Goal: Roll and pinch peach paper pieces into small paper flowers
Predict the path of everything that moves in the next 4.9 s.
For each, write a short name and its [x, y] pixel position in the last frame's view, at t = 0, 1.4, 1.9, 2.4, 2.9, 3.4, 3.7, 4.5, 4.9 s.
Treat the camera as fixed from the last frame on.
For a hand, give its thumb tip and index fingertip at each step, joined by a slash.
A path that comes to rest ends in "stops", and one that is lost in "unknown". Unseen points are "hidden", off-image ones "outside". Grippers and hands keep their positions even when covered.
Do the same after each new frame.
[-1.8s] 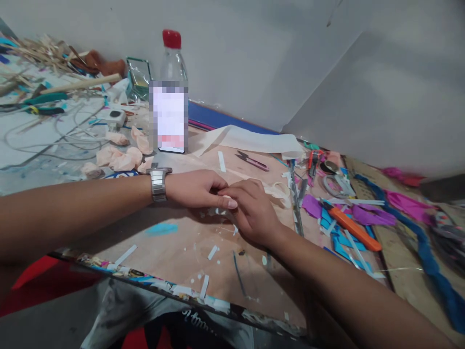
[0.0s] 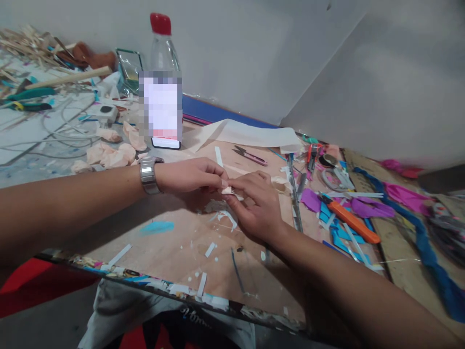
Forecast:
peach crepe paper strip: [227, 190] [236, 189] [229, 182] [232, 183] [236, 183] [235, 182] [234, 181] [233, 182] [227, 182]
left hand: [231, 190]/[219, 193] [231, 177]/[228, 174] [230, 177]/[224, 174] [231, 182]/[226, 178] [233, 187]/[229, 179] [232, 184]/[229, 178] [235, 182]/[228, 179] [233, 185]/[231, 179] [231, 187]/[231, 179]
right hand: [223, 194]/[222, 185] [225, 194]/[232, 185] [225, 188]/[226, 186] [232, 184]/[232, 186] [230, 183]/[230, 177] [230, 181]/[232, 179] [231, 180]/[232, 180] [226, 182]/[229, 181] [226, 183]/[229, 182]

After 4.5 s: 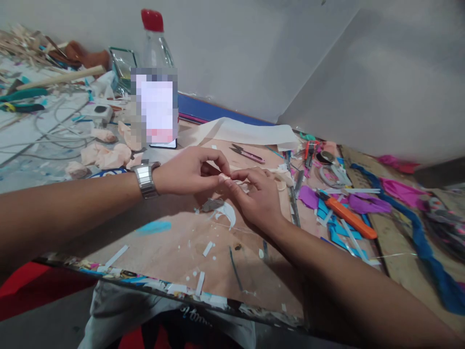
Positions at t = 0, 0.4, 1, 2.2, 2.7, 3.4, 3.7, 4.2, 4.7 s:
peach crepe paper strip: [230, 181] [224, 181] [223, 182] [221, 187] [218, 185] [224, 188] stops
left hand: [229, 184]/[228, 178] [227, 186]/[227, 178] [227, 187]/[221, 182] [230, 196]/[220, 187] [227, 194]/[214, 194] [232, 189]/[220, 190] [229, 193]/[214, 194] stops
right hand: [223, 181]/[226, 180] [223, 182]/[225, 182] [221, 183]/[224, 182] [220, 192]/[219, 189] [220, 191]/[214, 184] [218, 192]/[223, 186] [219, 194]/[216, 187] [221, 191]/[217, 183] [219, 192]/[219, 183]

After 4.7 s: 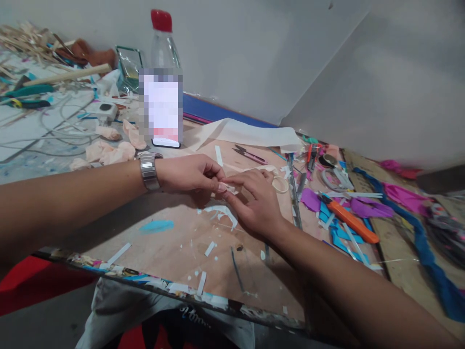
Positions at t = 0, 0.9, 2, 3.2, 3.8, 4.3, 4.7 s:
left hand: [231, 192]/[220, 193] [229, 196]/[224, 194] [232, 188]/[228, 193] [229, 184]/[225, 183] stops

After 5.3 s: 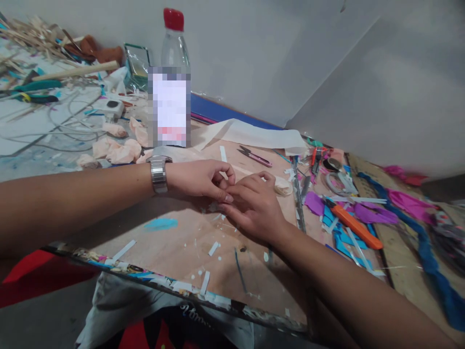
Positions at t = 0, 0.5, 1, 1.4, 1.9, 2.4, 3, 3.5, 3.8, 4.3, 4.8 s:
peach crepe paper strip: [226, 184] [222, 197] [225, 192] [229, 185] [224, 187] [227, 185] [228, 184] [232, 185] [233, 186] [232, 190] [224, 189]
left hand: [237, 203]/[232, 187] [223, 215]/[229, 193] [229, 205]/[235, 189] [234, 199]/[240, 184] [230, 216]/[232, 193] [235, 193]/[236, 180] [234, 194]/[235, 181] [239, 187]/[234, 179] [240, 193]/[235, 181] [241, 198]/[234, 186] [232, 212]/[227, 192]
right hand: [220, 204]/[223, 195] [219, 210]/[218, 198] [232, 197]/[223, 190] [228, 198]/[225, 187] [222, 209]/[216, 201] [232, 192]/[224, 179] [233, 189]/[232, 187] [228, 194]/[231, 187] [226, 196]/[234, 190] [227, 198]/[228, 188] [224, 208]/[220, 201]

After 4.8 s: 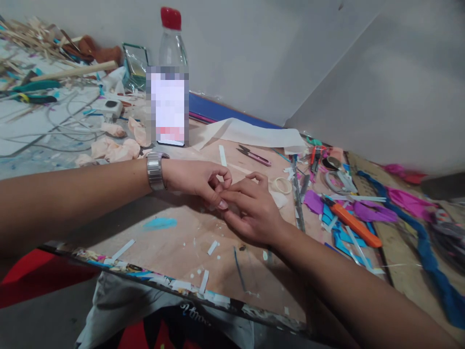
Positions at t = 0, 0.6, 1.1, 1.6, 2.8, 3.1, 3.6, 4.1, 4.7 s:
left hand: [230, 211]/[226, 191] [229, 215]/[227, 195] [237, 195]/[234, 184] [237, 193]/[233, 184] [230, 214]/[229, 193] [232, 212]/[229, 193] [230, 212]/[230, 192] [229, 204]/[227, 194] [229, 207]/[223, 202]
right hand: [223, 207]/[218, 200] [224, 208]/[215, 199] [232, 191]/[226, 184] [224, 198]/[227, 185] [225, 211]/[218, 202] [225, 211]/[216, 197] [224, 211]/[214, 192] [224, 206]/[216, 194] [222, 207]/[213, 197]

